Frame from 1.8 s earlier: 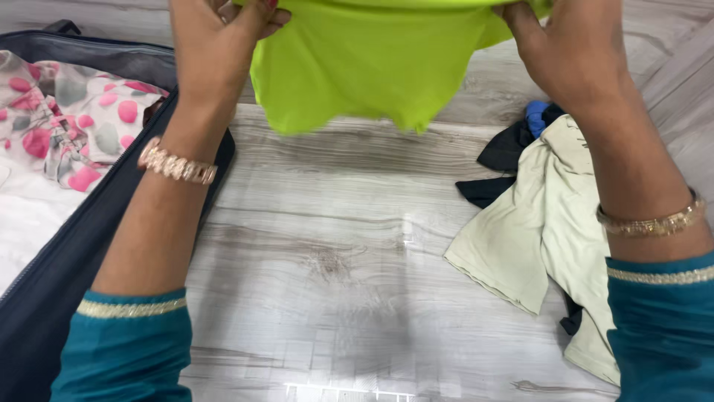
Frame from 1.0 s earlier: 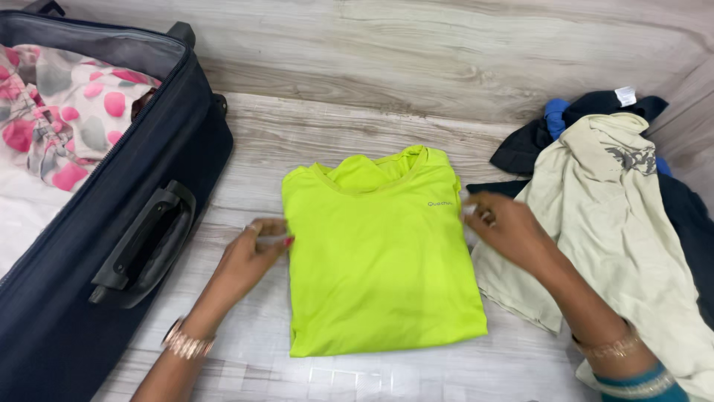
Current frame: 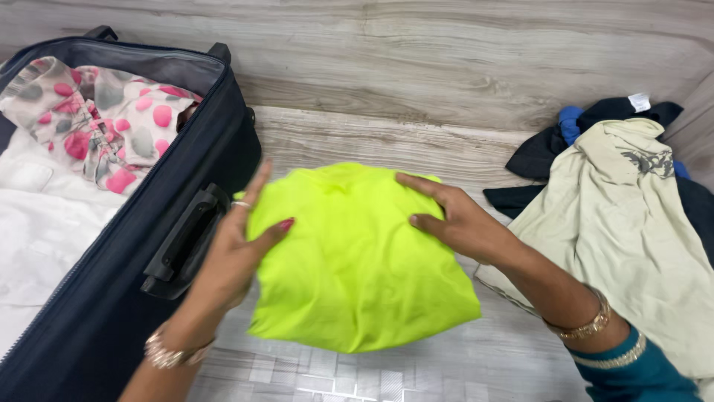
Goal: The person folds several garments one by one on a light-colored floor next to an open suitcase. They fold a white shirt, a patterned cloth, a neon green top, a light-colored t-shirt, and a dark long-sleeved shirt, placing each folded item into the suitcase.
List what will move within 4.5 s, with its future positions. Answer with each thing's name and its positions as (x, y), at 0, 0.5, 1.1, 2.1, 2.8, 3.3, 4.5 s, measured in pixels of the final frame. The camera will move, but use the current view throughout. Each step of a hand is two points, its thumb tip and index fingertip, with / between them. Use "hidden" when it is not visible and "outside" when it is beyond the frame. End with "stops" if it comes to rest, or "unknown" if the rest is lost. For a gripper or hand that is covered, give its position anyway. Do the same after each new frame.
neon green top: (359, 257) (65, 200) outside outside hidden hidden (145, 201)
pale cream printed t-shirt: (614, 234) (614, 234) (614, 234) (614, 234) (641, 264) (651, 260) (466, 213)
left hand: (291, 230)/(267, 164) outside outside (27, 294)/(19, 231) (489, 280)/(499, 242) (476, 257)/(485, 211) (319, 169)/(322, 153)
right hand: (409, 221)/(394, 178) (181, 104)/(98, 10) (107, 217)/(69, 188) (206, 266)/(151, 253) (575, 207)/(622, 176) (501, 237)/(500, 216) outside

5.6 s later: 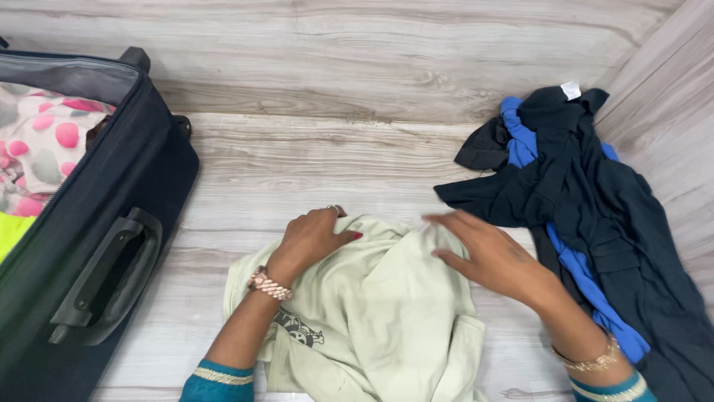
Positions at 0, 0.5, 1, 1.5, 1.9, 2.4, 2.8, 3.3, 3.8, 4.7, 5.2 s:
pale cream printed t-shirt: (368, 307) (349, 269) (356, 254) (361, 263) (337, 274) (383, 267) (368, 266) (367, 275) (374, 234) (356, 280) (370, 310)
left hand: (359, 235)/(342, 214) (176, 135)/(171, 140) (217, 109)/(183, 91) (345, 333)/(331, 258) (263, 293)/(250, 237) (312, 291)/(297, 237) (265, 369)/(269, 310) (242, 374)/(246, 364) (265, 254)/(254, 225) (257, 315)/(260, 272) (224, 311)/(225, 292)
right hand: (436, 264)/(430, 229) (496, 265)/(503, 239) (502, 222)/(499, 212) (454, 288)/(448, 264) (437, 263)/(437, 228) (465, 236)/(465, 201) (477, 367)/(478, 321) (521, 373)/(506, 353) (485, 272)/(483, 242) (460, 274)/(463, 244) outside/(604, 395)

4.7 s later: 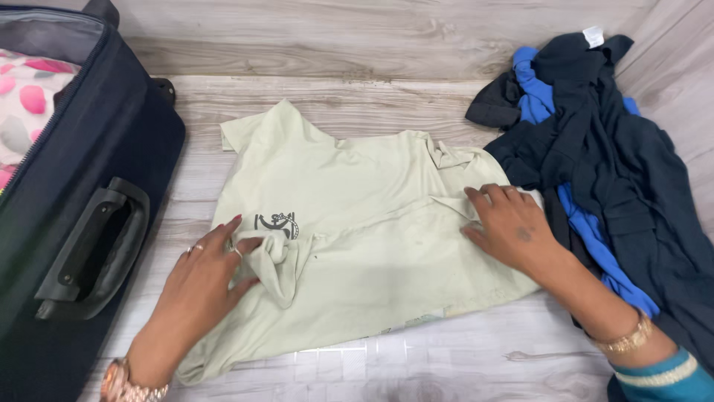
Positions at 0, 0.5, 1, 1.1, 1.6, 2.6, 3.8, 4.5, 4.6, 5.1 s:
pale cream printed t-shirt: (357, 240) (372, 270) (366, 263) (362, 264) (366, 265) (351, 265) (354, 259) (359, 220) (358, 217) (357, 245)
left hand: (253, 279)/(253, 233) (217, 275)/(217, 256) (222, 297)/(178, 245) (230, 326)/(199, 293) outside/(222, 365) (257, 234)/(245, 212) (271, 205)/(250, 170) (220, 76)/(201, 66) (221, 78)/(200, 62) (199, 232)/(187, 187)
right hand: (466, 230)/(471, 198) (627, 355)/(615, 346) (521, 268)/(529, 250) (503, 288)/(502, 266) (331, 224)/(329, 193) (363, 236)/(356, 214) (394, 180)/(388, 155) (463, 107)/(467, 101) (474, 100)/(480, 91) (496, 193)/(496, 160)

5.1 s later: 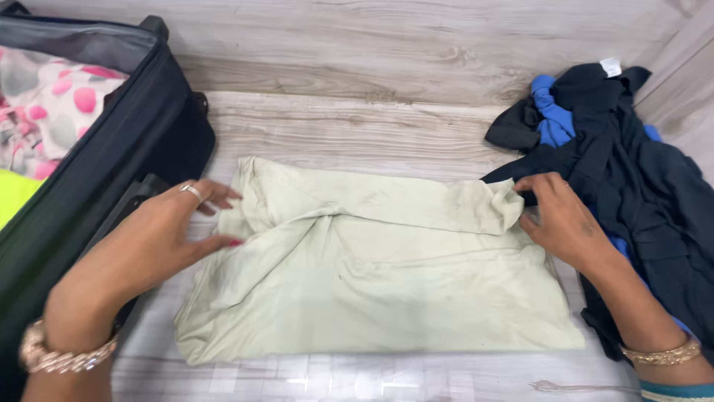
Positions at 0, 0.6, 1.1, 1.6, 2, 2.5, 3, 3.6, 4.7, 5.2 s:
pale cream printed t-shirt: (379, 262) (382, 262) (386, 253) (373, 255) (410, 236) (420, 250) (421, 252) (418, 254) (382, 275) (433, 268)
left hand: (236, 241)/(228, 199) (263, 292)/(242, 282) (248, 160)/(248, 149) (247, 175)/(259, 161) (247, 168)/(250, 156) (289, 204)/(312, 180) (275, 214)/(300, 182) (288, 307)/(296, 273) (508, 209)/(495, 189) (557, 158)/(560, 127)
right hand: (518, 219)/(518, 186) (507, 220)/(499, 206) (490, 185)/(481, 164) (484, 192)/(469, 171) (534, 214)/(499, 180) (323, 314)/(327, 258) (359, 334)/(340, 342) (459, 310)/(437, 291) (553, 318)/(573, 303) (669, 293)/(662, 261)

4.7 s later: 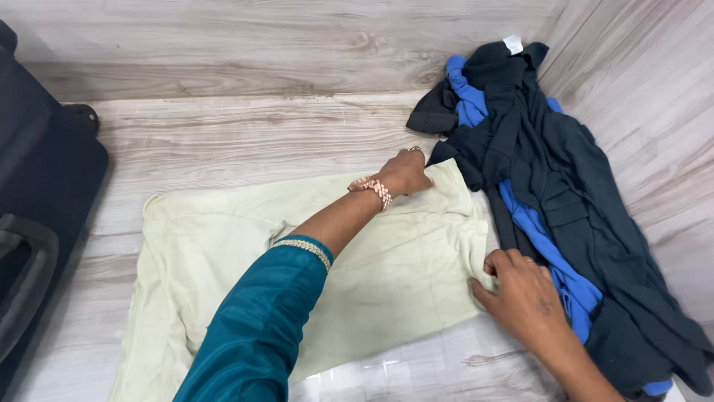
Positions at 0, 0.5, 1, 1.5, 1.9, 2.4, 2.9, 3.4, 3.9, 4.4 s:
pale cream printed t-shirt: (318, 274) (363, 259) (254, 287) (252, 293) (277, 289) (292, 281) (303, 220) (293, 264) (297, 259) (285, 259)
left hand: (430, 189)/(417, 172) (459, 135)/(459, 105) (243, 122)/(267, 100) (185, 257)/(167, 222) (240, 266)/(232, 231) (239, 244)/(233, 212) (217, 204)/(191, 174) (164, 300)/(197, 281) (201, 264)/(179, 259) (212, 274)/(166, 223)
right hand: (475, 287)/(491, 270) (558, 248)/(550, 220) (311, 329)/(263, 288) (283, 322)/(254, 281) (348, 291)/(373, 277) (361, 255)/(358, 240) (368, 164)/(369, 143) (395, 298)/(376, 283) (357, 218)/(376, 201) (345, 231)/(330, 187)

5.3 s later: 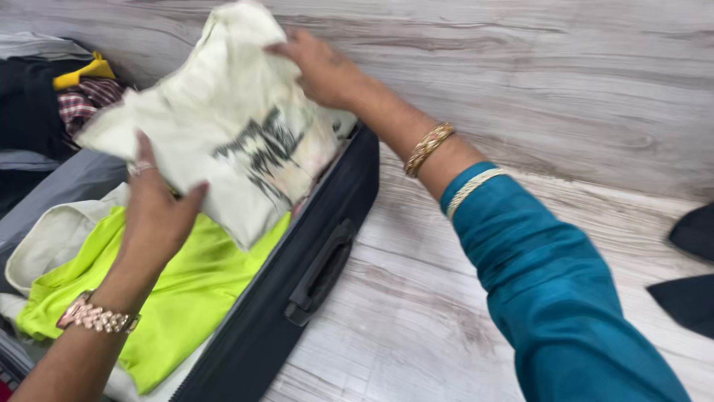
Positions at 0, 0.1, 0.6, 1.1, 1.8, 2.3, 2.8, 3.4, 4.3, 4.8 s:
pale cream printed t-shirt: (229, 128) (235, 153) (233, 154) (521, 190) stops
dark long-sleeved shirt: (686, 301) (686, 301) (686, 301) (686, 301) (686, 301) outside outside outside outside (649, 370)
left hand: (210, 184)/(144, 134) (220, 207)/(175, 173) (260, 163)/(240, 118) (281, 144)/(258, 106) (641, 356)/(645, 298) (615, 352)/(642, 303) (597, 337)/(657, 333) (608, 373)/(659, 365) outside/(418, 390) (492, 271)/(501, 238)
right hand: (303, 78)/(263, 47) (304, 111)/(273, 84) (284, 190)/(276, 154) (356, 158)/(319, 151) outside outside outside outside/(619, 390) outside outside

